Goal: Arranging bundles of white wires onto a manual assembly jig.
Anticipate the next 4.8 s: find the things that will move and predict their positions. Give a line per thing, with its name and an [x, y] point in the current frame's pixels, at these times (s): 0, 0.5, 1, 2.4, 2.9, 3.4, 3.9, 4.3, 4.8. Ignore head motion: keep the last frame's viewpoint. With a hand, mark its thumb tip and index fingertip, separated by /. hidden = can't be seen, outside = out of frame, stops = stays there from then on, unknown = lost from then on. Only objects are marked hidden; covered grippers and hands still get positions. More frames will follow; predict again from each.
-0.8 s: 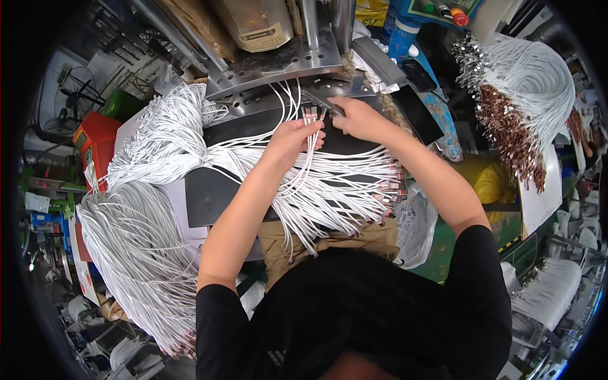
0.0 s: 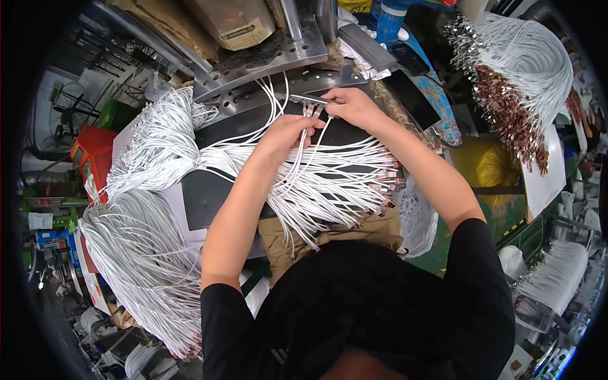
metal jig bar: [312, 99] [322, 102] [323, 104] [324, 110] [324, 110] [314, 110] hidden hidden hidden
set of four white cables: [304, 142] [310, 142] [312, 141] [326, 148] [326, 148] [322, 139] [265, 84] [278, 102] [284, 102]
set of four white cables: [275, 97] [275, 97] [275, 97] [266, 70] [208, 104] hidden hidden hidden hidden
white plastic runner scrap: hidden hidden hidden hidden [281, 61] [310, 94] stops
left hand: [315, 119]/[321, 126] [314, 116]/[318, 122] [304, 115]/[310, 124] [287, 74]/[282, 81] [184, 83]/[186, 75] [326, 160]/[326, 151] [286, 98]/[278, 106] [268, 70]/[265, 60] [261, 64]/[253, 46]
right hand: [329, 107]/[324, 101] [329, 116]/[329, 108] [329, 116]/[332, 109] [288, 31]/[294, 23] [296, 39]/[300, 31] [350, 110]/[344, 99] [291, 38]/[293, 35] [287, 41]/[291, 35] [280, 68]/[286, 51]

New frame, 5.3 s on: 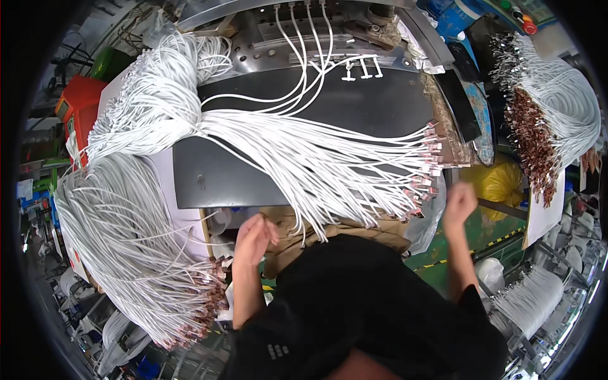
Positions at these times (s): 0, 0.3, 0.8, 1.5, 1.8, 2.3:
fanned bundle of white cables: [325, 166] [325, 166] [325, 166] [325, 166] [336, 165] [321, 149]
left hand: [256, 219]/[268, 225] [228, 205]/[234, 202] [243, 203]/[242, 195] [292, 190]/[300, 177] [356, 137]/[357, 115] [255, 100]/[245, 99]
right hand: [456, 186]/[453, 192] [369, 211]/[374, 197] [371, 203]/[371, 187] [452, 158]/[436, 163] [365, 87]/[358, 81] [403, 218]/[407, 217]

